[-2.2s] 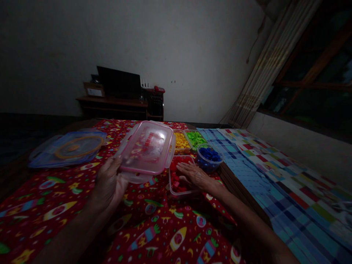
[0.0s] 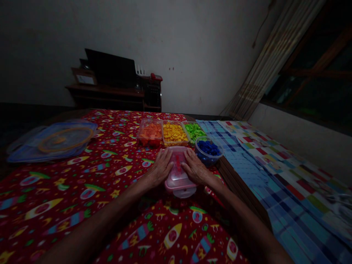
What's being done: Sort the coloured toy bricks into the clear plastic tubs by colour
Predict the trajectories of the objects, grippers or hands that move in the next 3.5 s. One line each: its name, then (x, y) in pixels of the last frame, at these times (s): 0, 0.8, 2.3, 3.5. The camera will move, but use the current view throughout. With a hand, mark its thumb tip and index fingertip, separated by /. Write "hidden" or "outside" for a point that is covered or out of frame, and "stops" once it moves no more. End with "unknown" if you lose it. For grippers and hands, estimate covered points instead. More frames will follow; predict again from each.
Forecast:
left hand: (172, 164)/(174, 152) (171, 167)/(176, 162) unknown
right hand: (180, 165)/(182, 152) (174, 179)/(172, 163) (181, 168)/(182, 155) (189, 157)/(185, 152)

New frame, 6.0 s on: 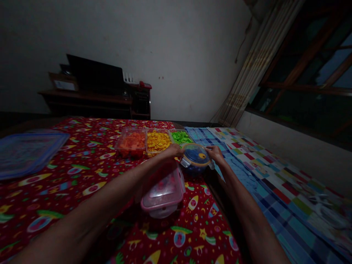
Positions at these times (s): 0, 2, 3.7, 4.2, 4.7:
round yellow-rimmed lid: (195, 155) (198, 166) stops
round tub of blue bricks: (195, 162) (189, 175) stops
clear tub of orange bricks: (133, 144) hidden (110, 147) stops
clear tub of yellow bricks: (158, 142) (156, 143) (151, 143) (148, 144) (142, 144)
blue-rimmed lid with lettering: (26, 153) (26, 153) (5, 157) hidden hidden
right hand: (206, 148)/(206, 148) (165, 150)/(162, 152) (140, 155)/(138, 155) (144, 151)/(147, 153) (146, 149)/(150, 155)

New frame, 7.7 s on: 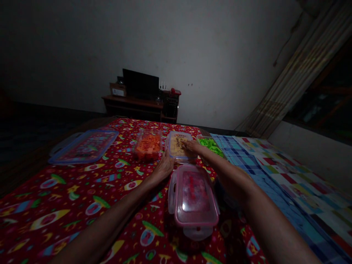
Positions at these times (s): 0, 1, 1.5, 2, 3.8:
blue-rimmed lid with lettering: (86, 147) (86, 147) (81, 147) (67, 96) (213, 148)
left hand: (174, 158)/(175, 153) (128, 153)/(131, 148) (95, 159)/(92, 162) (49, 119)/(56, 118) (208, 151)/(206, 154)
right hand: (183, 146)/(181, 142) (186, 147)/(184, 145) (203, 145)/(200, 148) (188, 143)/(186, 148) (218, 148)/(217, 144)

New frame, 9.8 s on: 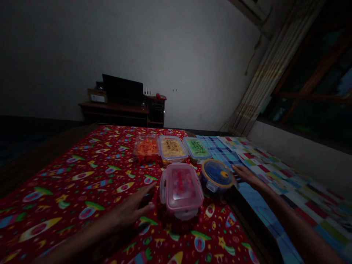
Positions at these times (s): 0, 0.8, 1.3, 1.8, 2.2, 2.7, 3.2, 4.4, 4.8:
pink-rimmed clear lid: (182, 187) (181, 180) (181, 182) (179, 180) (180, 181) (179, 183) (179, 183) (179, 185) (182, 180)
round yellow-rimmed lid: (217, 173) (209, 166) stops
round tub of blue bricks: (216, 180) (208, 173) stops
left hand: (153, 206)/(158, 184) (176, 200)/(166, 174) (172, 200)/(163, 172) (173, 198)/(163, 172) (173, 198)/(163, 173) (171, 202)/(165, 178) (176, 200)/(166, 173) (162, 207)/(178, 189) (135, 199)/(146, 180)
right hand: (230, 166)/(227, 169) (220, 167)/(217, 171) (209, 184)/(207, 169) (181, 192)/(183, 176) (178, 185)/(180, 174) (171, 171)/(171, 165) (172, 170)/(172, 165) (173, 170)/(170, 164) (152, 207)/(142, 201)

